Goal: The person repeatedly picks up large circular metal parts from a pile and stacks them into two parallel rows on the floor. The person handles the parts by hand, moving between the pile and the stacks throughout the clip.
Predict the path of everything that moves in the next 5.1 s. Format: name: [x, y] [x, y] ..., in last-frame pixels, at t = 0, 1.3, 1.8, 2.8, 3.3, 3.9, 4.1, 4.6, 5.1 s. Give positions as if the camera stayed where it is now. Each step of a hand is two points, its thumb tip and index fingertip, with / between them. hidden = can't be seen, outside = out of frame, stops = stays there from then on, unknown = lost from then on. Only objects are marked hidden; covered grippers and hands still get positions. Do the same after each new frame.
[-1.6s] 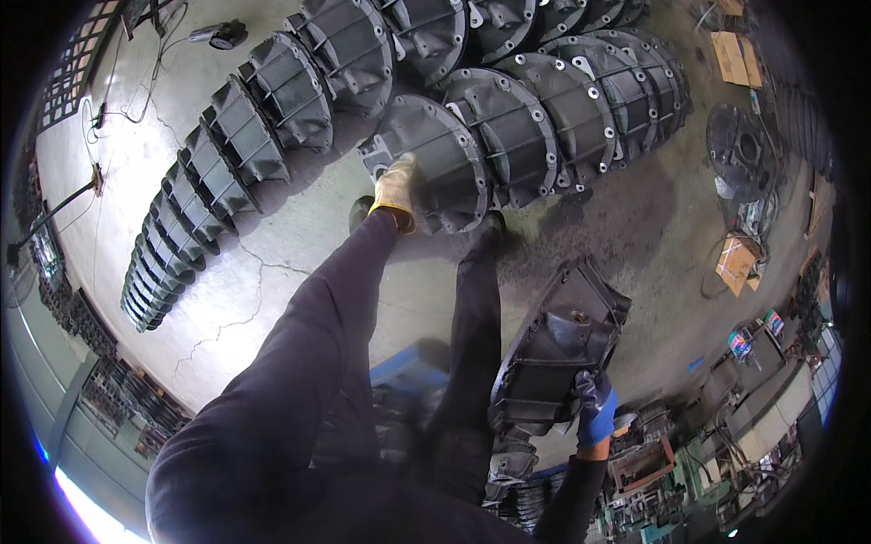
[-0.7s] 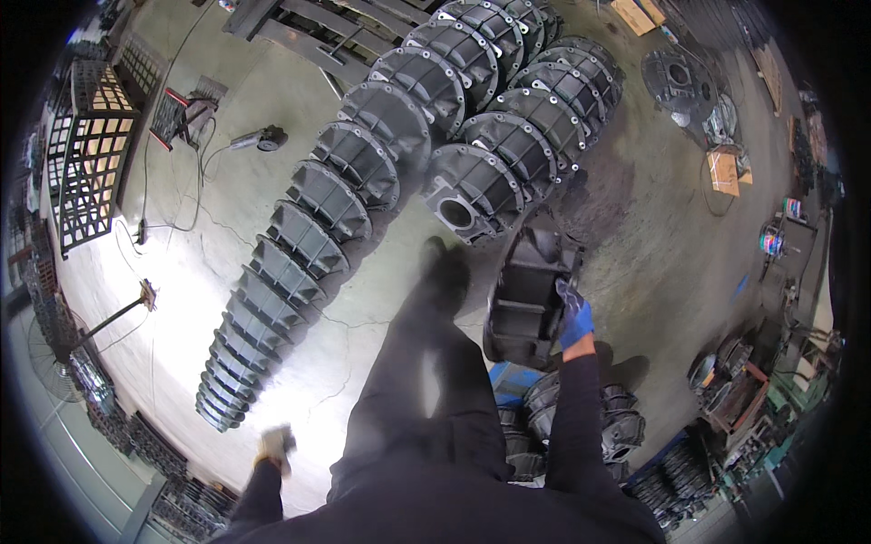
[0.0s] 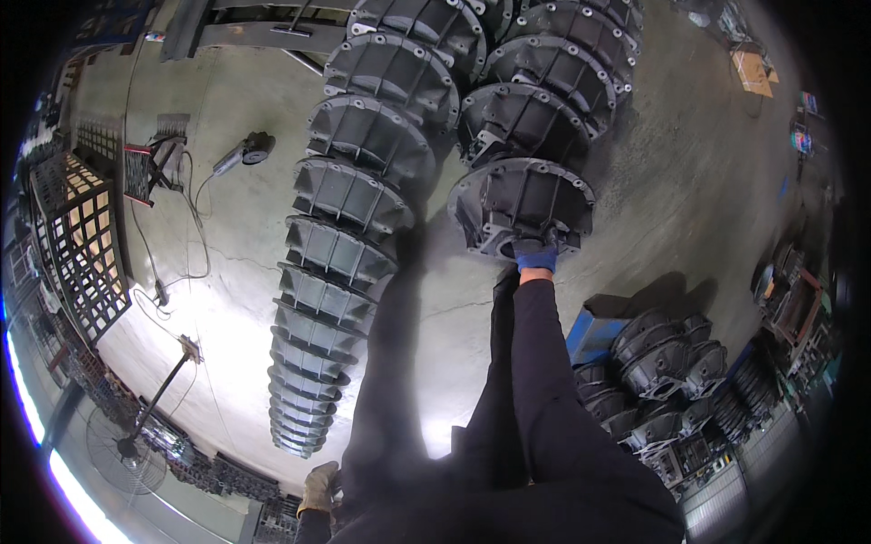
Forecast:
dark gray metal bell housing: [521, 208] [496, 189] [504, 188] stops
left hand: [337, 468]/[342, 470] [325, 432]/[328, 437] [321, 436]/[327, 437] [379, 346]/[389, 334] [444, 380]/[444, 378] [537, 357]/[531, 353] [603, 360]/[601, 353] [697, 329]/[692, 315] [721, 380]/[720, 387]
right hand: [551, 227]/[543, 213] [504, 215]/[500, 200] [505, 260]/[495, 246] [475, 453]/[472, 446] [495, 462]/[494, 455] [487, 454]/[484, 444] [509, 456]/[512, 446] [568, 431]/[567, 422] [653, 366]/[647, 364]

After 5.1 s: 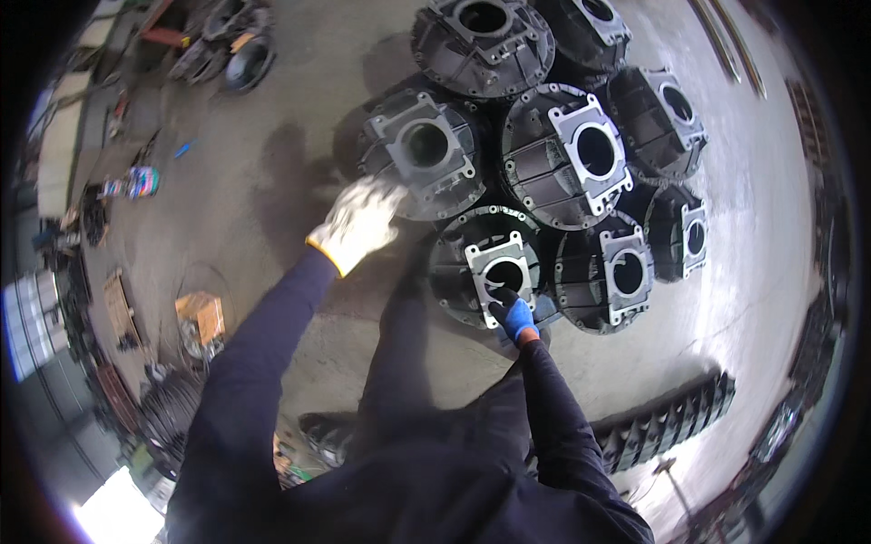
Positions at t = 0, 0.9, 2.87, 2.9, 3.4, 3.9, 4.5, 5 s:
dark gray metal bell housing: [419, 152] [403, 165] [481, 522] [483, 523] [514, 510] [504, 480] [499, 453] [495, 453]
dark gray metal bell housing: [490, 268] [493, 269] [563, 409] [558, 415] [461, 462] [470, 473] [502, 470] [499, 465]
left hand: [396, 223]/[402, 193] [380, 191]/[384, 172] [473, 526]/[475, 523] [477, 528]/[480, 525] [516, 514]/[521, 509] [512, 482]/[510, 473] [510, 450]/[505, 442] [508, 449]/[504, 441]
right hand: [493, 302]/[499, 289] [467, 289]/[477, 288] [575, 406]/[569, 386] [566, 413]/[561, 393] [446, 466]/[449, 451] [465, 478]/[456, 465] [490, 468]/[493, 459] [492, 459]/[495, 450]

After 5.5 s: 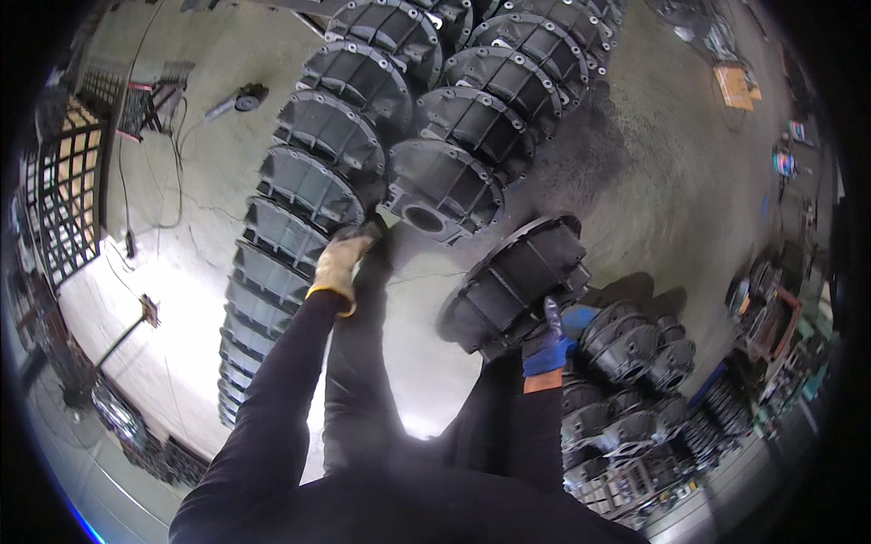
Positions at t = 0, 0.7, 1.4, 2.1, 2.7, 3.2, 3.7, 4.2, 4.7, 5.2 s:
dark gray metal bell housing: [514, 286] [433, 276] [422, 242] [424, 239] stops
left hand: [362, 267]/[367, 243] [269, 470]/[270, 469] [247, 425]/[250, 428] [243, 408]/[244, 407] [246, 407]/[247, 402] [233, 369]/[240, 369] [270, 360]/[270, 353] [304, 366]/[316, 355] [434, 366]/[431, 362] [526, 432]/[521, 422]
right hand: [550, 300]/[537, 288] [471, 288]/[464, 272] [449, 262]/[444, 250] [439, 259]/[434, 246] [430, 254]/[424, 242] [427, 416]/[422, 405] [422, 452]/[418, 444] [406, 468]/[403, 460] [417, 480]/[414, 472] [451, 470]/[450, 463]

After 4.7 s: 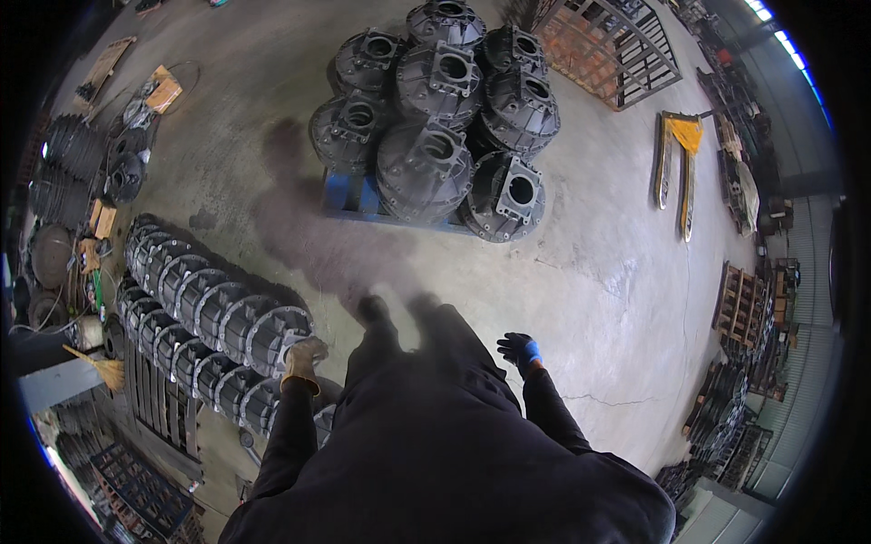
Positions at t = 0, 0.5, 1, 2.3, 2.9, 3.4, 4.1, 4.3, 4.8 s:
dark gray metal bell housing: [425, 169] [425, 169] [422, 171] [380, 280] [382, 398] [356, 405] [322, 362] [315, 356] [310, 357]
dark gray metal bell housing: [504, 197] [504, 197] [506, 198] [508, 209] [540, 220] [448, 252] [369, 306] [363, 326] [358, 339]
left hand: [317, 346]/[322, 346] [343, 266]/[349, 266] [445, 173]/[440, 165] [382, 299]/[370, 296] [369, 419]/[371, 408] [350, 420]/[356, 413] [354, 361]/[325, 365] [344, 351]/[325, 357] [321, 360]/[321, 352]
right hand: [510, 334]/[504, 334] [527, 280]/[520, 281] [515, 204]/[513, 207] [514, 198]/[508, 202] [553, 192]/[540, 198] [455, 215]/[444, 226] [379, 274]/[377, 277] [373, 295]/[374, 297] [370, 309]/[372, 311]

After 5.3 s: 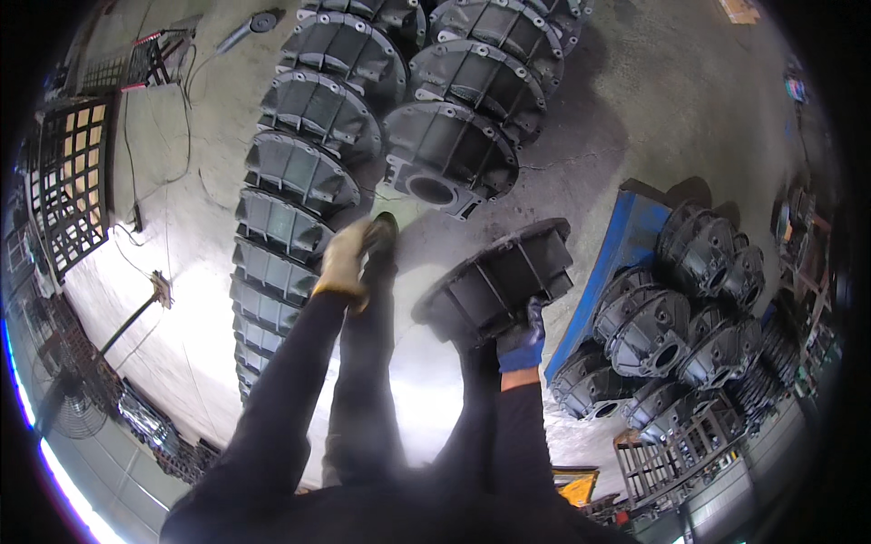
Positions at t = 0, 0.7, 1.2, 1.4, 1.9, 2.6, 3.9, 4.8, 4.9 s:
dark gray metal bell housing: [497, 283] [439, 230] [420, 211] [420, 210] [423, 208] [425, 223] stops
left hand: [373, 240]/[374, 230] [263, 418]/[271, 417] [266, 406]/[275, 409] [266, 405]/[274, 407] [273, 403]/[282, 404] [308, 423]/[306, 410] [486, 439]/[487, 413] [659, 298]/[650, 300] [660, 295]/[654, 295]
right hand: [536, 304]/[522, 286] [475, 246]/[468, 233] [449, 233]/[442, 219] [447, 232]/[440, 218] [437, 234]/[430, 219] [552, 339]/[546, 335] [500, 454]/[498, 447] [541, 466]/[535, 458] [546, 465]/[540, 456]

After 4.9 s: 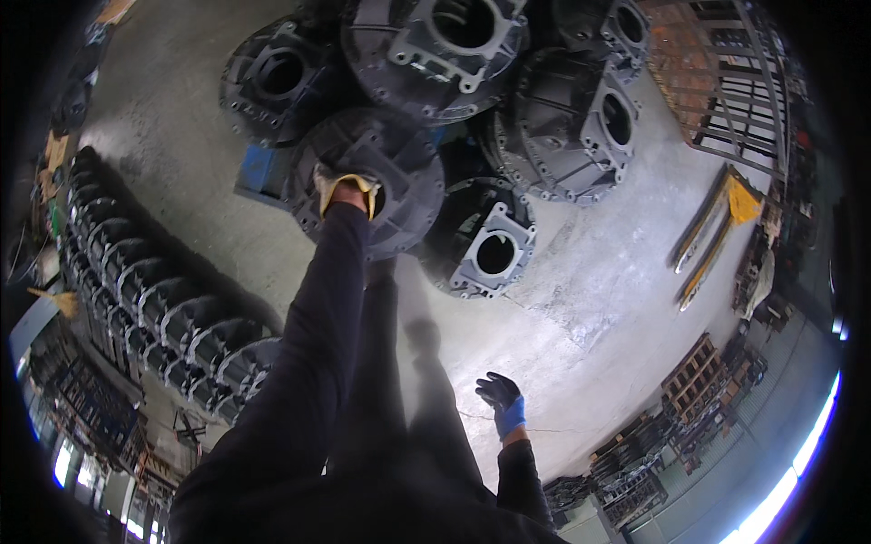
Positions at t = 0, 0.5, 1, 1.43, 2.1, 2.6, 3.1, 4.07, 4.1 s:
dark gray metal bell housing: [365, 182] [353, 202] [297, 366] [338, 462] [323, 436] [313, 395] [296, 380] [281, 367] [281, 368]
dark gray metal bell housing: [479, 238] [479, 238] [475, 225] [501, 236] [430, 352] [352, 361] [339, 352] [331, 354] [332, 355]
left hand: [320, 164]/[340, 153] [310, 213]/[332, 200] [309, 400]/[291, 389] [352, 489]/[331, 484] [316, 452]/[322, 446] [304, 415]/[309, 403] [292, 400]/[296, 387] [288, 381]/[287, 373] [287, 381]/[287, 373]
right hand: [497, 382]/[491, 375] [486, 332]/[478, 323] [483, 198]/[476, 200] [532, 217]/[515, 216] [451, 364]/[434, 356] [344, 358]/[340, 351] [335, 346]/[335, 340] stops

